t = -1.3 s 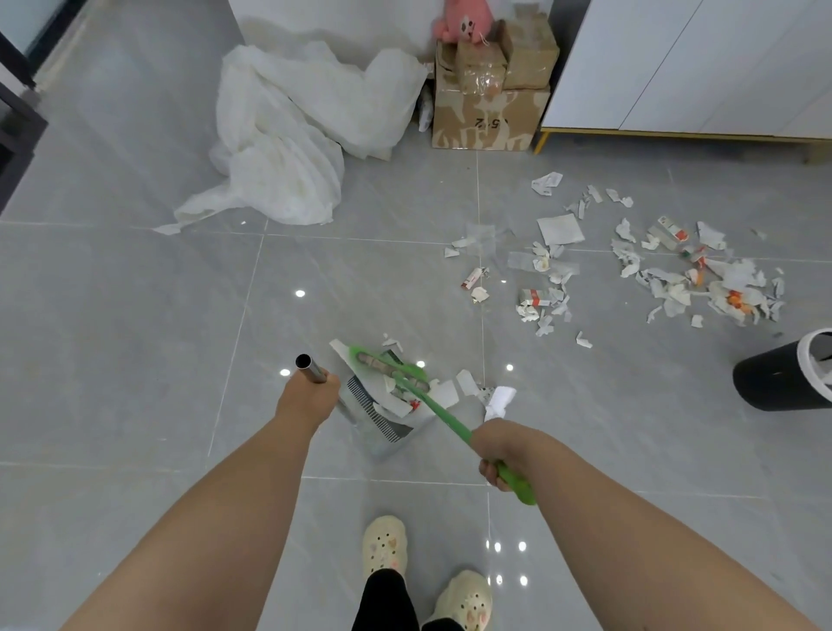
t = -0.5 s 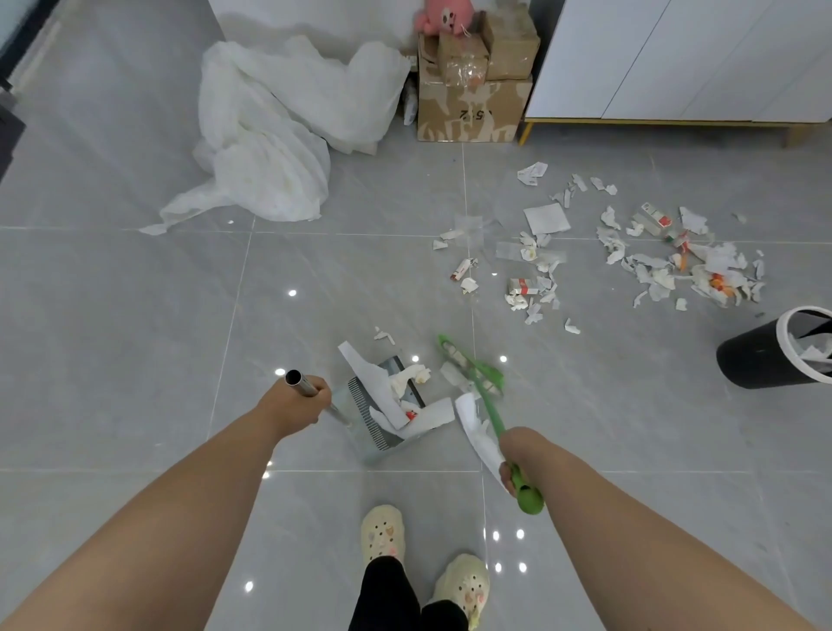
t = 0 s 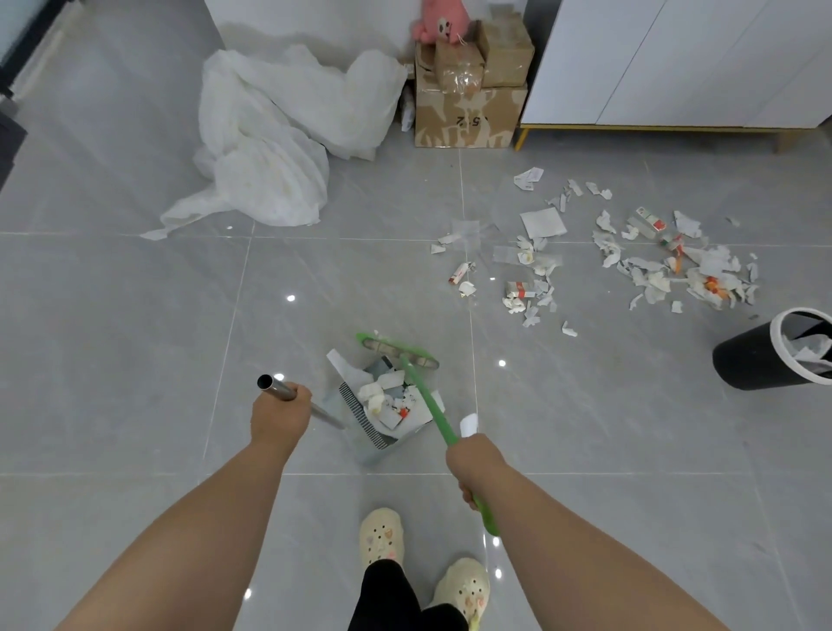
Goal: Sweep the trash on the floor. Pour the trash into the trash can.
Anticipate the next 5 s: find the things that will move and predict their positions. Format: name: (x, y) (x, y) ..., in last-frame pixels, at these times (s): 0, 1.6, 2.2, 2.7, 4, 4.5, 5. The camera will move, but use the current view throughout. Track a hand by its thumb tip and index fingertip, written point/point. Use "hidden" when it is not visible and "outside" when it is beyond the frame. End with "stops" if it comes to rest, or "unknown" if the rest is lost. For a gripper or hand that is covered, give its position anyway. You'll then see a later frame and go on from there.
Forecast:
green broom: (433, 407) (413, 424) (478, 381) (630, 305) outside outside outside
grey dustpan with long metal handle: (368, 416) (341, 431) (377, 401) (471, 351) outside outside outside
long flat white paper strip: (351, 375) (313, 404) (348, 443) hidden hidden outside outside
left hand: (302, 392)/(308, 404) (289, 402)/(296, 410) (318, 357)/(328, 365) (433, 168)/(421, 209) outside outside outside
right hand: (458, 450)/(460, 453) (460, 458)/(459, 469) (530, 437)/(526, 450) (682, 384)/(683, 400) outside outside outside

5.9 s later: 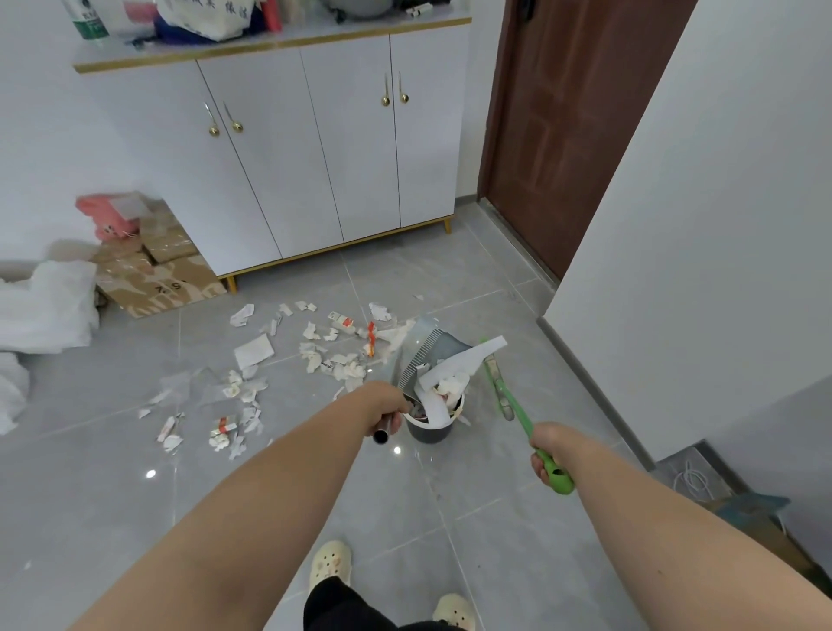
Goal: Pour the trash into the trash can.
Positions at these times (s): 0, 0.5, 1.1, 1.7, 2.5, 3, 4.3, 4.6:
green broom: (517, 411) (528, 398) (524, 395) (511, 383) (539, 375) (502, 407) (554, 372) (570, 392)
grey dustpan with long metal handle: (419, 355) (412, 350) (402, 343) (393, 339) (405, 335) (409, 335) (425, 343) (439, 361)
long flat white paper strip: (462, 362) (465, 373) (469, 431) (469, 431) (469, 431) (472, 406) (477, 384) (477, 384)
left hand: (401, 415)/(396, 415) (382, 399)/(390, 394) (368, 387)/(375, 383) (358, 376)/(365, 373) (363, 366)/(368, 364) (381, 400)/(385, 396) (390, 398)/(397, 398) (399, 419)/(404, 418)
right hand: (535, 444)/(534, 450) (555, 435)/(552, 445) (558, 433)/(560, 438) (558, 428)/(554, 420) (584, 425)/(584, 420) (539, 452)/(537, 443) (591, 430)/(589, 426) (602, 445)/(598, 444)

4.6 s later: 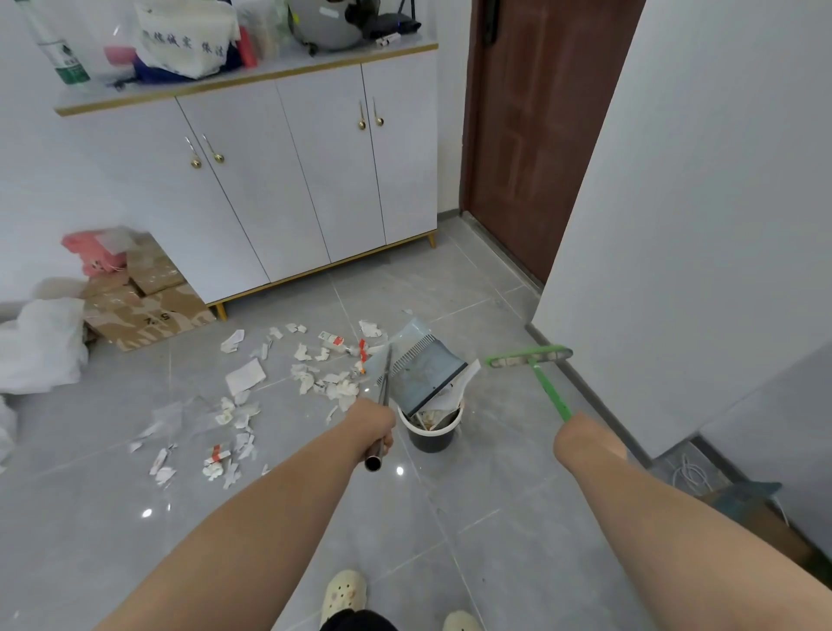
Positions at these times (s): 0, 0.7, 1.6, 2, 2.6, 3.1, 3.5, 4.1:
green broom: (549, 389) (467, 401) (480, 365) (524, 372) (528, 388) (515, 383) (502, 354) (392, 364)
grey dustpan with long metal handle: (419, 367) (371, 348) (378, 327) (412, 356) (427, 357) (417, 360) (400, 323) (260, 370)
left hand: (382, 427)/(387, 426) (343, 382)/(351, 377) (343, 354)/(345, 346) (362, 356)/(369, 348) (400, 385)/(410, 380) (401, 419)/(408, 418) (370, 366)/(376, 357) (238, 408)/(237, 398)
right hand: (582, 438)/(579, 438) (502, 433)/(501, 419) (536, 408)/(531, 395) (568, 417)/(558, 404) (576, 442)/(565, 427) (565, 437)/(556, 425) (548, 404)/(543, 395) (433, 409)/(439, 397)

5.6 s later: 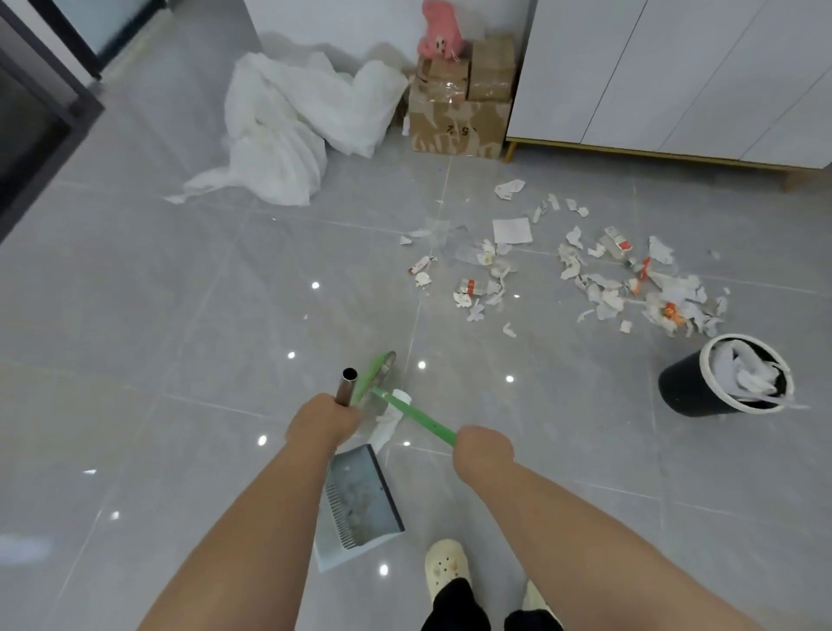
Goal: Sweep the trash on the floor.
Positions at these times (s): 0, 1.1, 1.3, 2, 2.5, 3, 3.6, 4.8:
green broom: (416, 415) (513, 268) (459, 250) (300, 254) (433, 234) (434, 194) (454, 206) (435, 237)
grey dustpan with long metal handle: (354, 503) (428, 296) (377, 281) (279, 275) (336, 266) (366, 217) (374, 204) (389, 223)
long crumpled white paper strip: (389, 423) (463, 316) stops
small red and white carton: (472, 288) (472, 288) (472, 288) (472, 288) (472, 288) (472, 288) (472, 288) (402, 304)
left hand: (346, 410)/(343, 420) (376, 278)/(386, 287) (323, 265)/(334, 277) (238, 244)/(238, 257) (296, 227)/(293, 239) (332, 201)/(327, 203) (340, 181)/(338, 192) (355, 194)/(352, 196)
right hand: (469, 453)/(466, 445) (577, 313)/(573, 315) (509, 290)/(509, 291) (340, 270)/(342, 272) (478, 249)/(479, 251) (467, 215)/(471, 219) (479, 228)/(480, 234) (470, 255)/(467, 261)

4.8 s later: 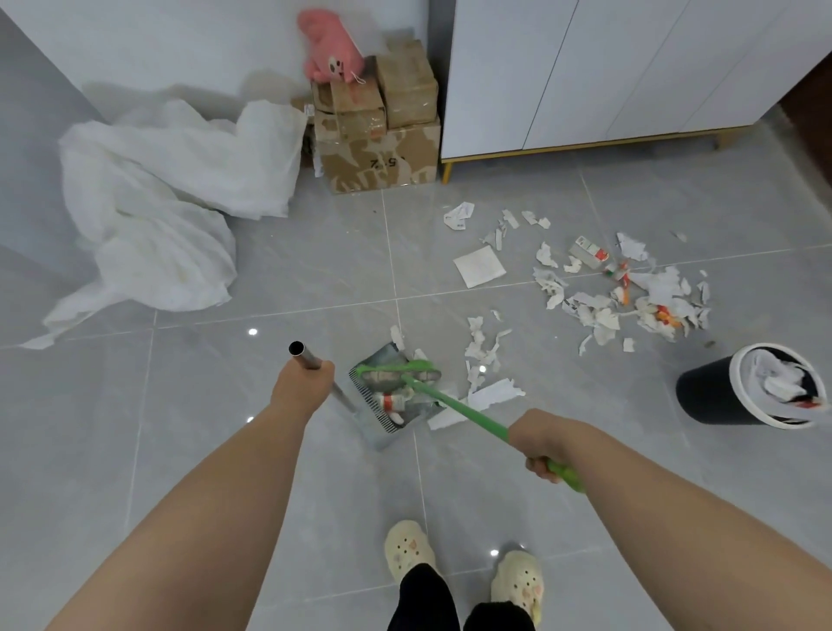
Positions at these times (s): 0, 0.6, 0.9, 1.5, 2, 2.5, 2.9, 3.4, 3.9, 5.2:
green broom: (462, 409) (561, 436) (521, 509) (477, 432) (436, 420) (468, 455) (506, 392) (459, 487) (451, 543) outside
grey dustpan with long metal handle: (386, 397) (413, 487) (427, 504) (394, 490) (373, 467) (386, 474) (384, 471) (379, 485) (382, 496) (597, 462)
long crumpled white paper strip: (476, 403) (476, 403) (473, 429) (447, 434) (447, 434) (447, 434) (447, 434) (448, 447) (432, 477) (624, 454)
small red and white carton: (391, 402) (396, 439) (399, 440) (382, 437) (376, 432) (378, 433) (378, 433) (377, 433) hidden hidden
left hand: (324, 367)/(323, 378) (334, 481)/(338, 496) (360, 485)/(363, 496) (311, 484)/(320, 490) (310, 447)/(315, 462) (317, 459)/(318, 475) (318, 460)/(318, 472) (326, 459)/(327, 477) (328, 460)/(324, 485) (510, 338)/(492, 366)
right hand: (527, 435)/(520, 439) (602, 494)/(598, 497) (576, 574)/(562, 581) (541, 511)/(525, 500) (477, 459)/(476, 451) (544, 478)/(529, 478) (551, 438)/(540, 427) (502, 531)/(502, 535) (503, 574)/(497, 590) outside

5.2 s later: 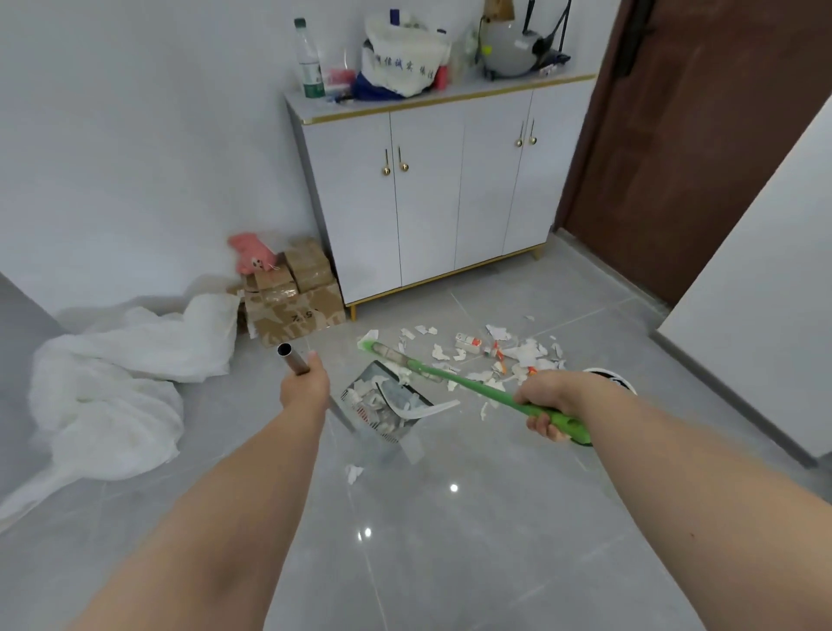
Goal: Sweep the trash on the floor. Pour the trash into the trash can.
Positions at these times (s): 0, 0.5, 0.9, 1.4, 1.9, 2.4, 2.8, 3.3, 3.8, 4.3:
green broom: (471, 384) (638, 331) (693, 325) (754, 318) (825, 342) (804, 342) (812, 347) (829, 350) outside outside
grey dustpan with long metal handle: (380, 405) (523, 345) (573, 332) (625, 317) (712, 313) (745, 309) (742, 314) (772, 313) (768, 313) (754, 320)
long crumpled white paper strip: (413, 411) (540, 344) (589, 340) (647, 337) (735, 347) (762, 352) (757, 360) (785, 364) stops
left hand: (311, 348)/(321, 373) (435, 300)/(448, 322) (481, 278)/(492, 301) (568, 252)/(572, 278) (675, 276)/(679, 290) (721, 311)/(738, 317) (735, 325)/(734, 329) (762, 329)/(765, 327) (751, 296)/(745, 296) (727, 297)/(725, 295)
right hand: (526, 405)/(524, 411) (696, 351)/(698, 362) unknown

